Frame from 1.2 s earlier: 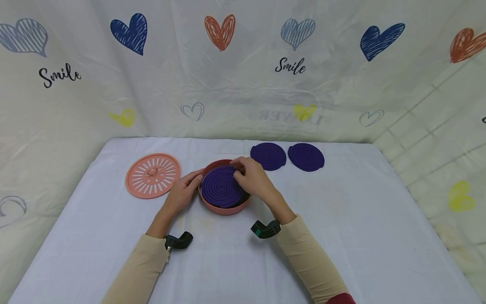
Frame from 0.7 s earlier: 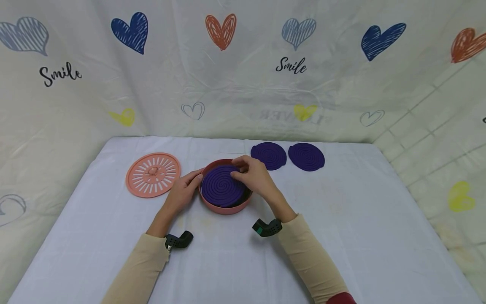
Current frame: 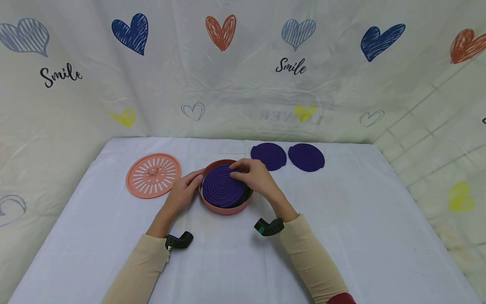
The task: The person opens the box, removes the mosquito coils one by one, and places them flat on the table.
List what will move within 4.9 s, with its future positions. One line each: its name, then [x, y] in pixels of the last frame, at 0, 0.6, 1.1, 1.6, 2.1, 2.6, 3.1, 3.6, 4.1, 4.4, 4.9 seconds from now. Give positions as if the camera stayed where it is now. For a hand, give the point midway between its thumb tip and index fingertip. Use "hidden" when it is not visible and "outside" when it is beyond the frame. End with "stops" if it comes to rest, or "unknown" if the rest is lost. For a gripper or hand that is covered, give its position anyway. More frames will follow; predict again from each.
purple mosquito coil: [223, 186] [223, 186] [223, 186] [223, 185] [224, 184] [226, 183] [228, 181] [232, 176] [238, 172] [241, 170] [247, 165]
right hand: [237, 173] [238, 175] [237, 176] [237, 178] [237, 176] [239, 175] [242, 173] [247, 169] [254, 164] [257, 162] [263, 158]

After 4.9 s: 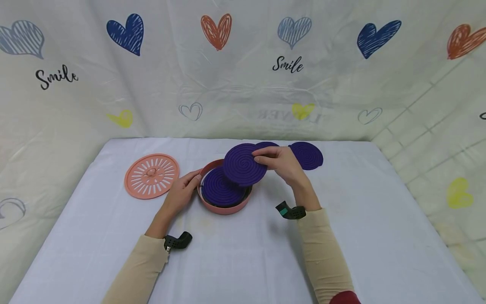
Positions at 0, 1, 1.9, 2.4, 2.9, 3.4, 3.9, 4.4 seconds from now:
purple mosquito coil: [245, 165] [257, 158] [268, 151] [276, 148] [280, 146] [285, 145] [291, 144] [297, 143]
right hand: [261, 157] [273, 151] [286, 146] [293, 142] [298, 141] [303, 140] [308, 140] [315, 140]

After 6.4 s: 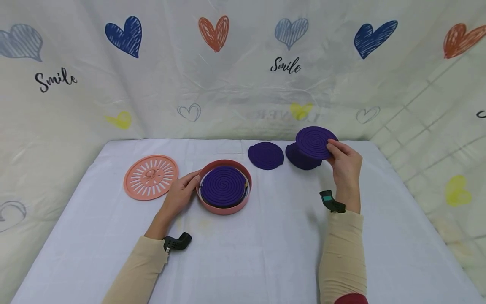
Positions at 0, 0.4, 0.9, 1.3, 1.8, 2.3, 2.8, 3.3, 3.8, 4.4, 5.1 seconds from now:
purple mosquito coil: [317, 143] [321, 143] [329, 144] [332, 144] [338, 146] [340, 148] [341, 150] [342, 152] stops
right hand: [334, 141] [339, 140] [345, 142] [350, 142] [356, 144] [357, 147] [357, 151] [358, 153] stops

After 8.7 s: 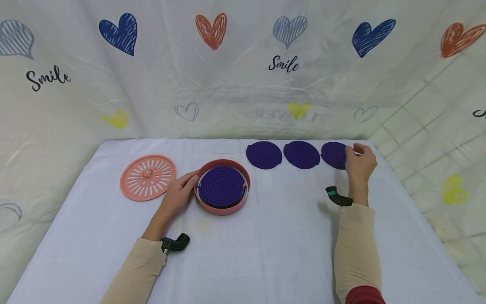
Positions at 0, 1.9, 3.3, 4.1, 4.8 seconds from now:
right hand: [361, 145] [355, 138] [350, 136] [348, 136] [344, 133]

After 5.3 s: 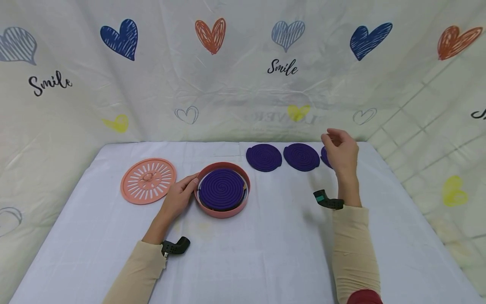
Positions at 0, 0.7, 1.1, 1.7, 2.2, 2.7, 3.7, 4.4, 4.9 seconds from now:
right hand: [333, 131] [309, 132] [293, 136] [274, 143] [262, 150] [251, 156] [239, 169] [237, 177] [237, 178]

